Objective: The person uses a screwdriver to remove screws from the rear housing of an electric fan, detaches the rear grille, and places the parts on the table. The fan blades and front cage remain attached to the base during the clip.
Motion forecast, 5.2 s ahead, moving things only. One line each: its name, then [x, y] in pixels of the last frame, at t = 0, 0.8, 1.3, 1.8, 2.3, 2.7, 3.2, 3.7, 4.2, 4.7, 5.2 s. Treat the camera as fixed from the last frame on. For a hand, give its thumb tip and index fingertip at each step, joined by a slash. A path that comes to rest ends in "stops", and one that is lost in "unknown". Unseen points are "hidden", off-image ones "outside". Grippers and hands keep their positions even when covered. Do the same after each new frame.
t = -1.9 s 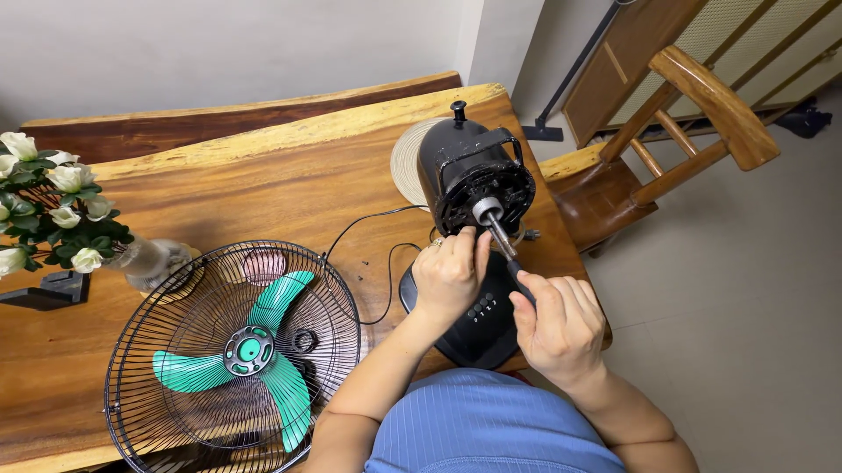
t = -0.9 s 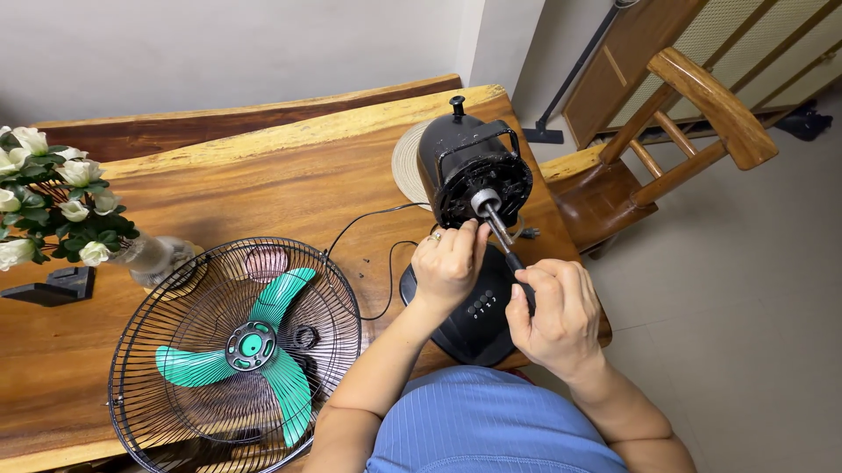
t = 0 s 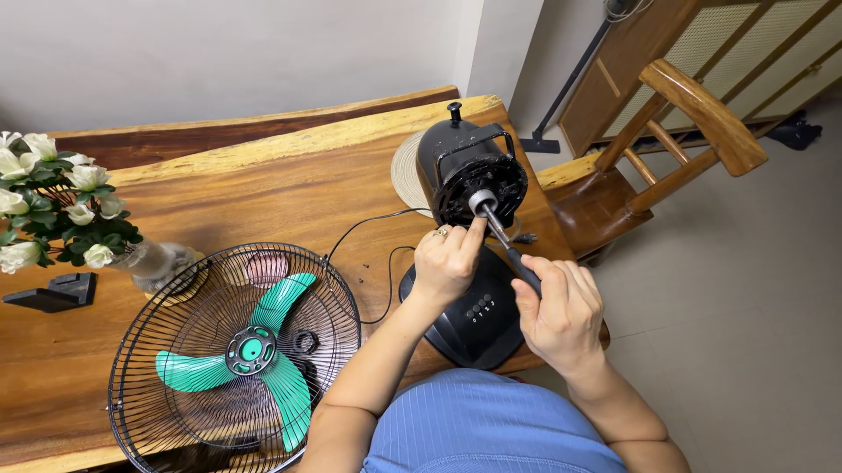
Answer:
black-handled screwdriver: [516, 260] [518, 262] [510, 260] [508, 260] [504, 263] [506, 264] [511, 264] [516, 262] [515, 266] [547, 264] [530, 258]
left hand: [468, 235]/[481, 208] [469, 235]/[481, 212] [468, 232]/[476, 212] [471, 231]/[478, 211] [471, 238]/[482, 216] [471, 239]/[483, 217] [475, 228]/[475, 222] [474, 228]/[479, 219] [473, 228]/[475, 215] [481, 226]/[477, 217] [483, 224]/[475, 226]
right hand: [519, 273]/[530, 258] [523, 269]/[531, 255] [517, 272]/[521, 258] [515, 281]/[519, 263] [506, 290]/[505, 273] [514, 290]/[508, 275] [525, 295]/[511, 276] [529, 290]/[517, 270] [529, 289]/[518, 276] [560, 280]/[568, 265] [553, 267]/[543, 262]

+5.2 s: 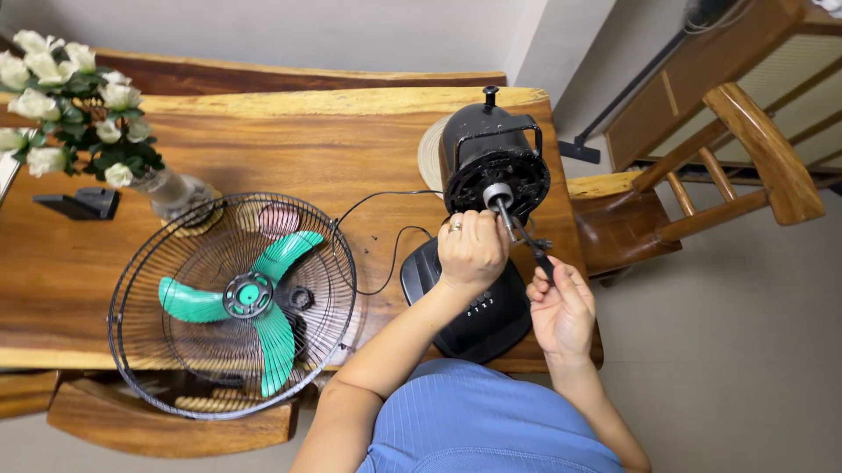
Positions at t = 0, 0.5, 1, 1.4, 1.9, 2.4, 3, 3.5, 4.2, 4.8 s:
black-handled screwdriver: [541, 258] [529, 251] [547, 238] [547, 242] [543, 247] [542, 242] [549, 238] [543, 244] stops
left hand: [499, 212]/[490, 213] [510, 214]/[500, 208] [529, 219]/[517, 216] [531, 218]/[521, 216] [532, 216]/[523, 215] [537, 211]/[532, 220] [543, 219]/[533, 217] [536, 220]/[533, 220] [527, 216]/[517, 211] [529, 215]/[524, 219]
right hand: [562, 271]/[553, 264] [527, 269]/[522, 259] [543, 255]/[536, 246] [547, 257]/[538, 249] [546, 263]/[537, 255] [546, 258]/[537, 251] [552, 253]/[539, 248] [549, 259]/[537, 256] stops

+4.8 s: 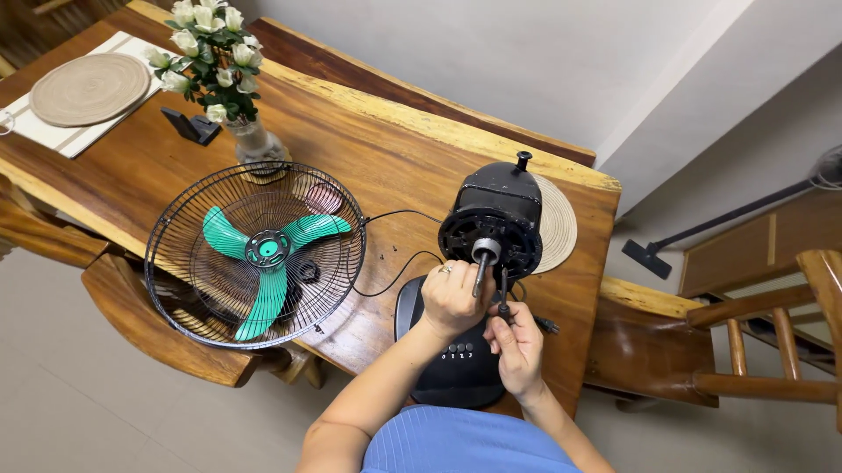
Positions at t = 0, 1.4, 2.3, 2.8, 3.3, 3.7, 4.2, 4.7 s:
black-handled screwdriver: [504, 305] [384, 242] [392, 255] [369, 267] [472, 313] [473, 295] [473, 283] [481, 282]
left hand: [488, 268]/[481, 269] [367, 259]/[363, 255] [349, 261]/[347, 258] [371, 242]/[378, 225] [429, 253]/[410, 224] [450, 251]/[425, 182] [445, 244]/[432, 186] [433, 241]/[439, 183]
right hand: [499, 322]/[492, 314] [374, 246]/[373, 250] [381, 250]/[388, 261] [364, 283]/[374, 267] [472, 322]/[481, 322] [471, 295]/[480, 295] [464, 289]/[478, 291] [472, 290]/[485, 318]

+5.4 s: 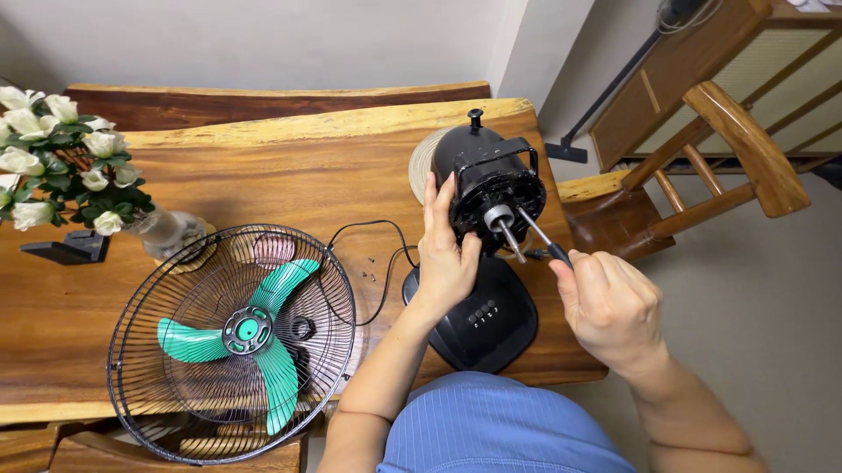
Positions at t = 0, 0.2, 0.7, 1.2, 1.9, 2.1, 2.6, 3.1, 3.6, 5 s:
left hand: [467, 236]/[450, 174] [467, 237]/[449, 175] [469, 234]/[445, 172] [485, 236]/[443, 175] [516, 227]/[495, 196] [516, 226]/[496, 195] [519, 224]/[519, 210] stops
right hand: [553, 263]/[573, 260] [558, 273]/[567, 257] [563, 265]/[576, 258] [573, 260]/[589, 252] [564, 270]/[576, 259] [565, 256]/[576, 250] [564, 281]/[575, 263] [557, 276]/[572, 265] stops

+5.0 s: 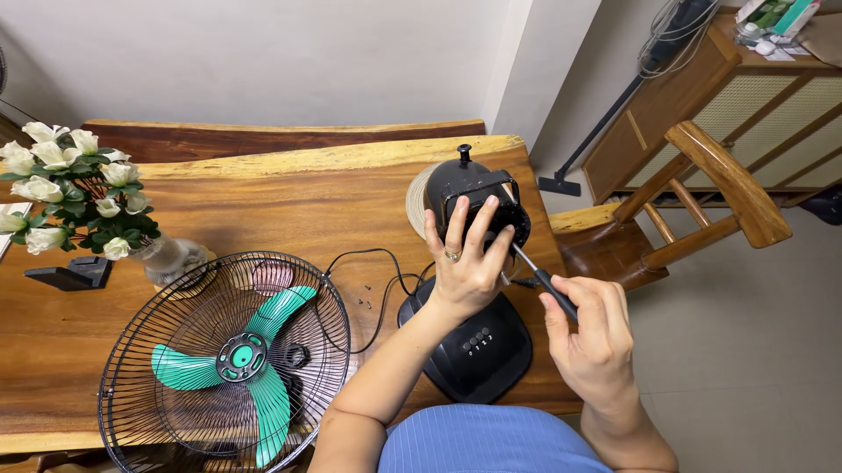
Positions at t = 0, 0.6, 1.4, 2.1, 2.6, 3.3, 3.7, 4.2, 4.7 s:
black-handled screwdriver: [543, 277] [542, 280] [548, 275] [551, 269] [554, 264] [547, 269] [550, 272] [581, 290] [579, 278]
left hand: [505, 242]/[508, 230] [504, 241]/[504, 235] [493, 250]/[459, 223] [409, 247]/[408, 252] [450, 256]/[448, 272] [520, 249]/[511, 249] [532, 244]/[523, 248] [511, 253]/[516, 250] [522, 245]/[521, 244]
right hand: [544, 293]/[559, 279] [543, 295]/[555, 285] [557, 289]/[568, 276] [557, 278]/[567, 268] [556, 273]/[564, 266] [555, 285]/[549, 284] [550, 276]/[562, 279] [575, 277]/[591, 283] [553, 266]/[573, 271]

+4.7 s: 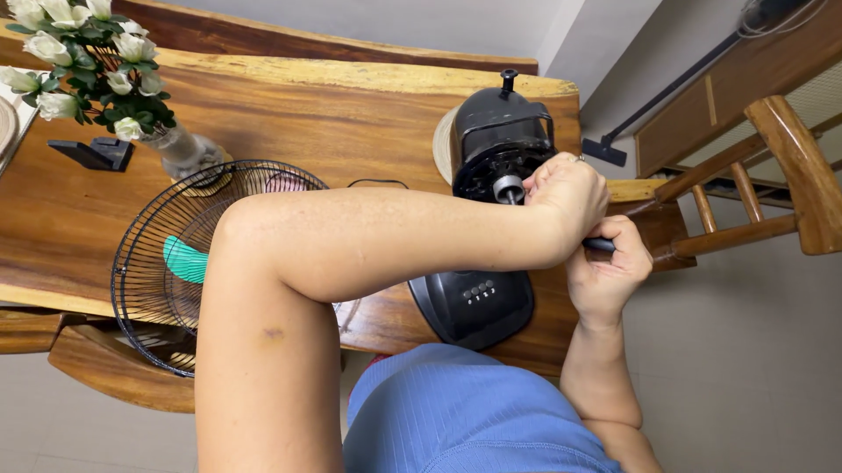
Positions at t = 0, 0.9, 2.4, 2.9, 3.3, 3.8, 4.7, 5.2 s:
black-handled screwdriver: [592, 243] [548, 235] [558, 279] [526, 294] [466, 296] hidden hidden hidden
round black motor cover grille with handle: [507, 172] [503, 171] [507, 199] [447, 250] [417, 255] [383, 208] [381, 201] [356, 156]
left hand: [539, 201]/[539, 199] [474, 162]/[480, 138] [469, 254]/[471, 242] [444, 277]/[440, 266] [407, 272]/[402, 263] [402, 260]/[399, 258] [383, 239]/[367, 236] [382, 273]/[381, 272]
right hand: [567, 226]/[587, 234] [552, 192]/[561, 186] [556, 226]/[551, 214] [517, 269]/[520, 262] [466, 268]/[463, 260] [425, 235]/[430, 240] [411, 221]/[422, 224] [393, 179]/[402, 186]

